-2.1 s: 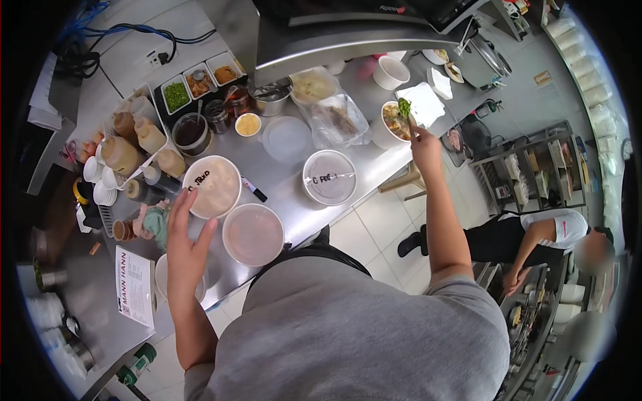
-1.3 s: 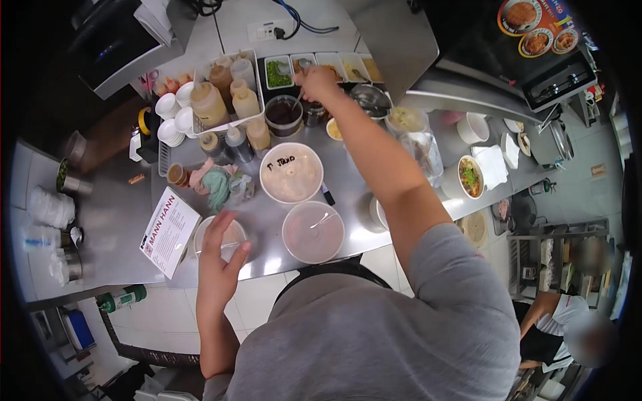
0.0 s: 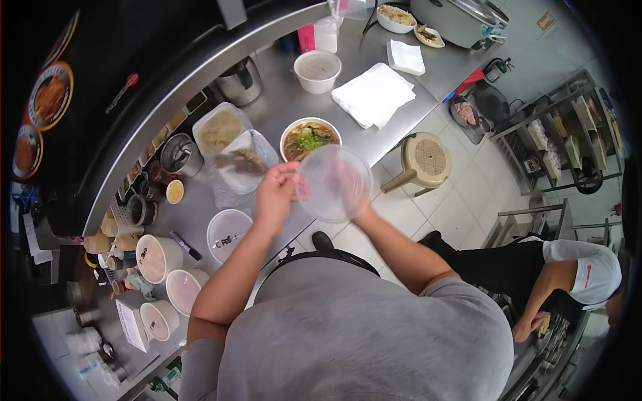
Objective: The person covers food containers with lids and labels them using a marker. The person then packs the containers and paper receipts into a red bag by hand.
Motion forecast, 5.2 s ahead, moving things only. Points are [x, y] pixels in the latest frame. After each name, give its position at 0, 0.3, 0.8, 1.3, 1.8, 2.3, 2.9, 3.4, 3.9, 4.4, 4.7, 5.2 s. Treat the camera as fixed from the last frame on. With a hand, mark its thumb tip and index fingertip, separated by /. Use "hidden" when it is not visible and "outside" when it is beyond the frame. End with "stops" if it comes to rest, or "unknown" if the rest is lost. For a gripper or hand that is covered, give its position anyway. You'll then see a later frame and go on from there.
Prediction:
clear plastic lid: [334, 183] [335, 171] [310, 155] [309, 188] [308, 188] [302, 189] [289, 185] stops
white paper bowl of soup: [309, 140] [309, 140] [309, 159] [310, 192] [311, 192] [305, 192] [295, 186] stops
marker pen: [185, 245] [185, 245] [185, 245] [185, 245] [185, 245] [185, 245] [185, 245] [185, 245] [185, 245] [173, 241] [162, 304] [175, 297]
black marker cap: [195, 254] [195, 254] [195, 254] [195, 254] [195, 254] [195, 254] [195, 254] [195, 254] [195, 254] [182, 254] [181, 323] [180, 315]
left hand: [296, 176]/[297, 167] [303, 174]/[296, 162] [290, 158]/[277, 145] [290, 170]/[289, 163] [293, 162]/[295, 155] [297, 158]/[283, 137] [173, 260]/[144, 260] [128, 295]/[122, 290] [122, 285]/[123, 287] [148, 313]/[143, 306] [179, 328]/[181, 323] [180, 311]/[184, 318]
right hand: [343, 171]/[337, 164] [356, 150]/[349, 150] [325, 130]/[326, 131] [322, 168]/[317, 157] [315, 163]/[313, 157] [305, 158]/[308, 159] [321, 140]/[319, 135] [253, 186]/[249, 178] [202, 249]/[199, 242] [175, 249]/[179, 242] [153, 310]/[158, 307] [178, 308]/[175, 303]

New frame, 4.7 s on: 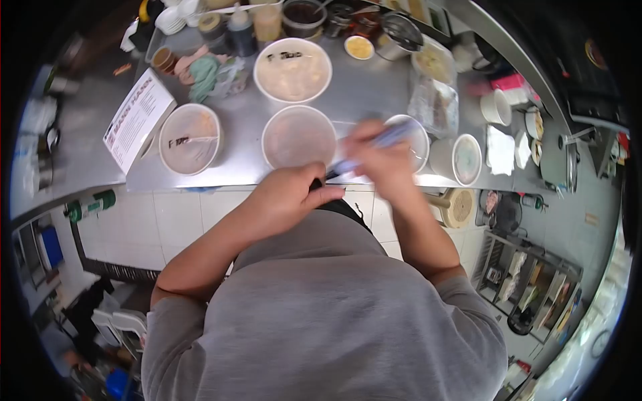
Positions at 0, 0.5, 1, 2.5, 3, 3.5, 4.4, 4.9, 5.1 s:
marker pen: [369, 148] [310, 140] [308, 146] [320, 144] [326, 143] [335, 134] [396, 126] [495, 175] [481, 175]
black marker cap: [317, 183] [255, 160] [254, 160] [253, 160] [254, 160] [249, 160] [370, 115] hidden hidden
left hand: [335, 193]/[318, 184] [272, 157]/[261, 168] [271, 156]/[262, 168] [271, 156]/[263, 168] [270, 156]/[264, 168] [269, 163]/[254, 150] [271, 116]/[272, 71] [384, 160]/[394, 139] [426, 184]/[427, 171]
right hand: [344, 142]/[353, 144] [288, 153]/[291, 145] [289, 154]/[291, 147] [299, 149]/[300, 142] [302, 146]/[304, 139] [301, 143]/[307, 135] [372, 122]/[379, 115] [489, 170]/[485, 173] [475, 174]/[472, 179]

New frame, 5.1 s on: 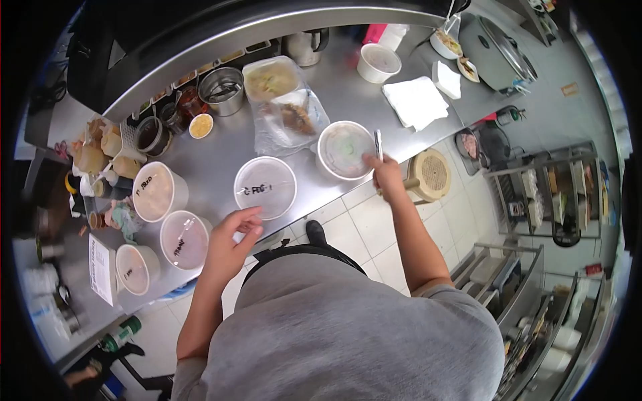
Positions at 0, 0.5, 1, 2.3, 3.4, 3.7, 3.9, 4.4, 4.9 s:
clear plastic lid: [347, 149] [331, 176] [241, 191] stops
white paper bowl of soup: [345, 152] [327, 178] [243, 193] stops
marker pen: [379, 150] [361, 176] [294, 186] hidden [273, 186] stops
green and pink cloth: [120, 216] [120, 216] [120, 216] [275, 286] [354, 114] [347, 234] [334, 177] stops
left hand: [258, 228]/[259, 213] [240, 210]/[235, 203] [221, 253]/[223, 240] [262, 318]/[266, 276] [326, 232]/[319, 222] [299, 266]/[291, 255] [277, 299]/[269, 290] [266, 367]/[262, 363] [269, 360]/[264, 355]
right hand: [366, 156]/[370, 163] [356, 190]/[355, 193] [293, 208]/[284, 194] [284, 273]/[250, 246] [352, 115]/[347, 110] [348, 213]/[343, 216] [346, 173]/[339, 160] [245, 230]/[246, 218] [245, 240]/[243, 226]

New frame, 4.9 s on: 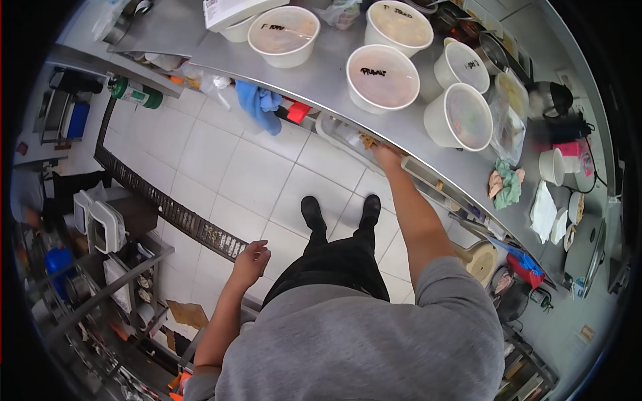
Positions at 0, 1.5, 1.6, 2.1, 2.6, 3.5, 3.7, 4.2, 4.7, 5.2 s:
strip of clear tape: hidden hidden hidden hidden hidden hidden hidden [454, 39] [468, 119] [465, 120]
left hand: [268, 253]/[265, 243] [265, 229]/[266, 237] [265, 222]/[265, 224] outside outside outside/[205, 0] outside/[204, 0] [328, 6]/[326, 14] [436, 90]/[431, 82] [438, 100]/[435, 95]
right hand: [370, 144]/[378, 135] [378, 153]/[391, 147] [375, 164]/[390, 154] [390, 170]/[385, 159] outside outside outside [508, 32]/[507, 35] [480, 143]/[478, 141] [478, 140]/[475, 140]

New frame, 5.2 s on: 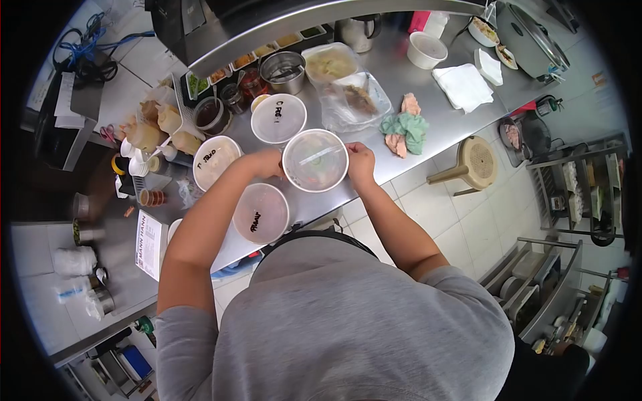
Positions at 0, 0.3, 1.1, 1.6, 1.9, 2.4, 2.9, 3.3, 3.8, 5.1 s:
marker pen: hidden hidden [366, 166] [336, 146] [331, 156] [334, 155] [340, 151] [342, 152] [345, 148] [356, 143]
black marker cap: hidden hidden [324, 188] [271, 163] stops
left hand: [286, 179]/[283, 174] [286, 177]/[282, 170] [334, 199]/[321, 192] [291, 173]/[278, 174] stops
right hand: [344, 147]/[343, 149] [343, 148]/[347, 146] [324, 182]/[330, 178] [307, 160]/[311, 154] [304, 169]/[308, 163] [306, 167]/[310, 163] [310, 166]/[313, 160] [313, 163]/[316, 159] [316, 161]/[317, 157] [323, 156]/[326, 152]

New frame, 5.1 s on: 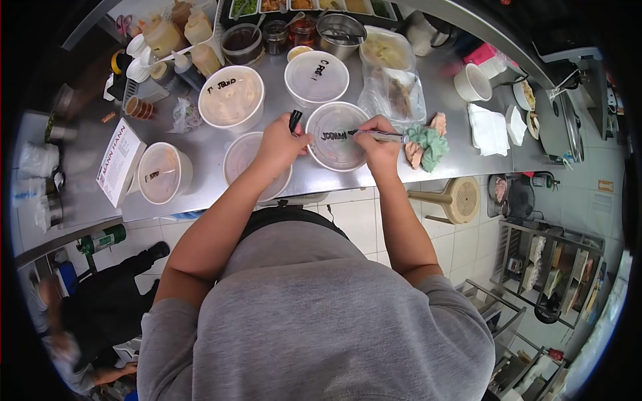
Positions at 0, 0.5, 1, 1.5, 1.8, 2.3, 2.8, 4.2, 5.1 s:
marker pen: [379, 135] [379, 135] [381, 136] [425, 150] [382, 156] hidden hidden hidden hidden
black marker cap: [295, 120] [295, 120] [321, 134] [403, 128] hidden hidden hidden hidden hidden
red bag: hidden hidden hidden hidden hidden hidden hidden [193, 234] [253, 267]
left hand: [311, 136]/[299, 131] [312, 137]/[299, 132] [322, 143]/[311, 135] [260, 109]/[253, 88] [226, 208]/[218, 217] [177, 244]/[173, 246] [145, 260]/[145, 262] [173, 261]/[174, 243] [236, 286]/[243, 278]
right hand: [356, 136]/[361, 133] [359, 136]/[363, 133] [353, 138]/[361, 131] [408, 137]/[417, 132] [374, 160]/[384, 153] [261, 213]/[264, 203] unknown

